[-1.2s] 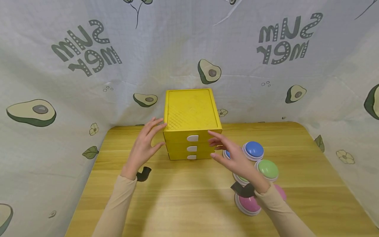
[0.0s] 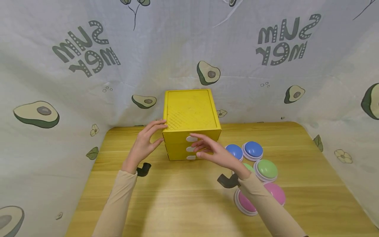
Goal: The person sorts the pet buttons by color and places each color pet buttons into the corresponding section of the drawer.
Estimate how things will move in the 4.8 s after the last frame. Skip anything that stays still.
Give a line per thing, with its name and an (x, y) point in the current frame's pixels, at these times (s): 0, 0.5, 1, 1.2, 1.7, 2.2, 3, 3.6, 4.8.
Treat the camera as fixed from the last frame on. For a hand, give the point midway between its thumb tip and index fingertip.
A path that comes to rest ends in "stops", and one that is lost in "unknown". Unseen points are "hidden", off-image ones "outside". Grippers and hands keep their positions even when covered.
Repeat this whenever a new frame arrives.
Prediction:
yellow top drawer with white handle: (191, 137) (191, 136) (193, 131) (193, 133) (194, 141) (195, 149) (196, 156) (197, 158) (197, 159)
right hand: (200, 145) (198, 143) (200, 139) (201, 142) (203, 151) (204, 161) (206, 170) (207, 172) (246, 170)

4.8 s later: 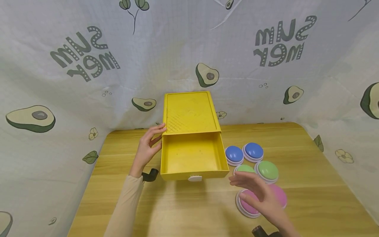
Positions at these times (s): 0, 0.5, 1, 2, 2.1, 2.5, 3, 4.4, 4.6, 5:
pink pet button: (248, 203) (248, 203) (248, 203) (249, 202) (249, 201) (249, 203) (252, 198) (250, 166) (244, 161) (230, 158)
right hand: (245, 186) (259, 191) (262, 200) (258, 204) (258, 204) (257, 204) (261, 198) (262, 165) (255, 161) (240, 156)

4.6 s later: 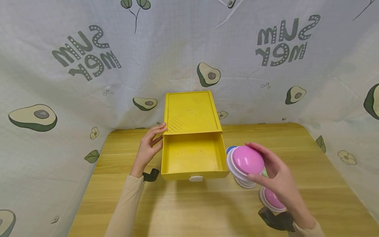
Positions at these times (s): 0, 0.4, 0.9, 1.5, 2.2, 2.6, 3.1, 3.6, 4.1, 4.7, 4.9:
pink pet button: (245, 162) (231, 158) (207, 155) (190, 152) (178, 154) (177, 154) (181, 162) stops
right hand: (257, 161) (241, 157) (216, 153) (195, 150) (183, 152) (181, 153) (181, 154) (182, 155) (198, 151) (231, 152) (243, 156)

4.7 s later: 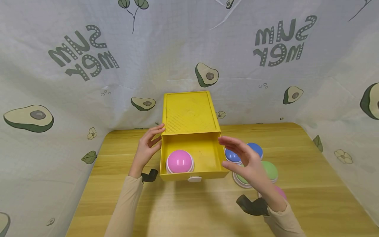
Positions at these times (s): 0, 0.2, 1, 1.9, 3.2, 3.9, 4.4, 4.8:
pink pet button: (281, 194) (281, 194) (281, 194) (281, 194) (272, 196) (275, 198) (281, 191) (285, 183)
right hand: (229, 152) (241, 155) (280, 172) (293, 190) (284, 196) (286, 196) (294, 190) (297, 182)

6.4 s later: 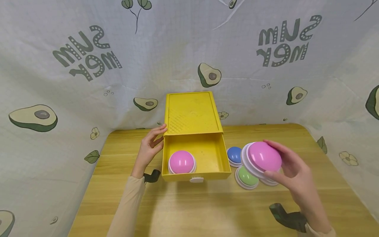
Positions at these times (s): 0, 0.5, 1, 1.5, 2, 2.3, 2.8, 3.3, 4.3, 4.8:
pink pet button: (261, 159) (246, 153) (232, 152) (219, 152) (212, 154) (211, 155) (209, 161) stops
right hand: (275, 158) (258, 153) (243, 150) (229, 150) (222, 152) (218, 153) (219, 154) (224, 155) (213, 196) (208, 194)

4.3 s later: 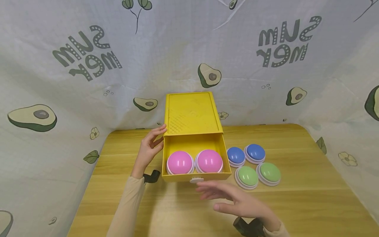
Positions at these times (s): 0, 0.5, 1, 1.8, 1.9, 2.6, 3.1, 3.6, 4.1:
yellow top drawer with white handle: (196, 175) (196, 175) (196, 175) (194, 157) (194, 155) (194, 149) (193, 144) (193, 140) (193, 139)
right hand: (213, 196) (209, 195) (208, 190) (205, 169) (204, 167) (203, 159) (202, 153) (201, 148) (201, 147)

